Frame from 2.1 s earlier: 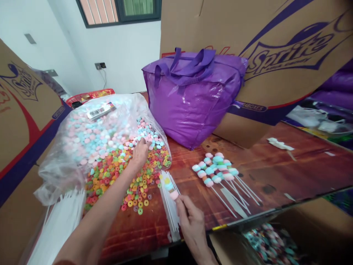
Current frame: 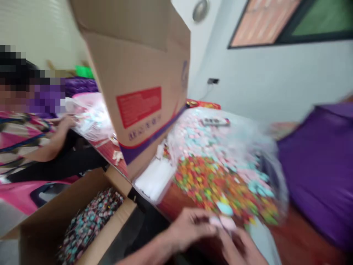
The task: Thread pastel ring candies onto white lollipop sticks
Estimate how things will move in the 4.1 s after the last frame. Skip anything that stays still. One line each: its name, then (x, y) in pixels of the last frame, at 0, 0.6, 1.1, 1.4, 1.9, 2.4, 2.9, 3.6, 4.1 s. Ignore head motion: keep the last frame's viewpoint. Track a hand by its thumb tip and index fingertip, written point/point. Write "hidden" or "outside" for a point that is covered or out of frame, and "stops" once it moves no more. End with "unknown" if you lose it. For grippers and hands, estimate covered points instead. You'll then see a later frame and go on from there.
white stick threaded with pastel candies: (226, 216) (217, 224) (216, 222) (215, 222) (209, 217) (208, 212) (205, 215) outside outside
pale pink-white marshmallow: (214, 222) (197, 194) (199, 201) (199, 200) (200, 203) (199, 199) (191, 199) hidden hidden
left hand: (217, 232)/(219, 222) (201, 199)/(196, 189) (202, 206)/(199, 199) (199, 204)/(200, 199) (198, 206)/(201, 201) (198, 202)/(195, 192) (194, 203)/(190, 194) (199, 207)/(197, 200) (197, 206)/(201, 202)
right hand: (213, 222)/(214, 222) (224, 244)/(215, 251) (222, 241)/(214, 249) (220, 239)/(214, 248) (211, 233)/(207, 244) (209, 224)/(203, 232) (211, 231)/(200, 230) outside outside

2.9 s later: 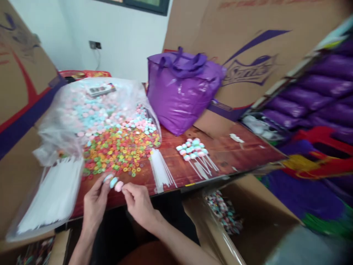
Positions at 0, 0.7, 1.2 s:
white stick threaded with pastel candies: (115, 184) (198, 157) (199, 154)
right hand: (126, 189)/(120, 196) (200, 161)/(199, 160) (179, 167)/(179, 161)

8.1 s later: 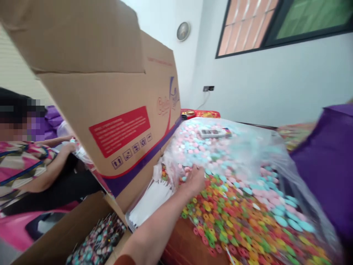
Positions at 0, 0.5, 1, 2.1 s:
white marshmallow: hidden (212, 186) (185, 226) (184, 230)
white lollipop stick: hidden hidden (198, 248) (190, 254)
left hand: (204, 181)/(207, 176) (214, 190)/(217, 185) (191, 239)/(194, 235) (181, 234)/(185, 224)

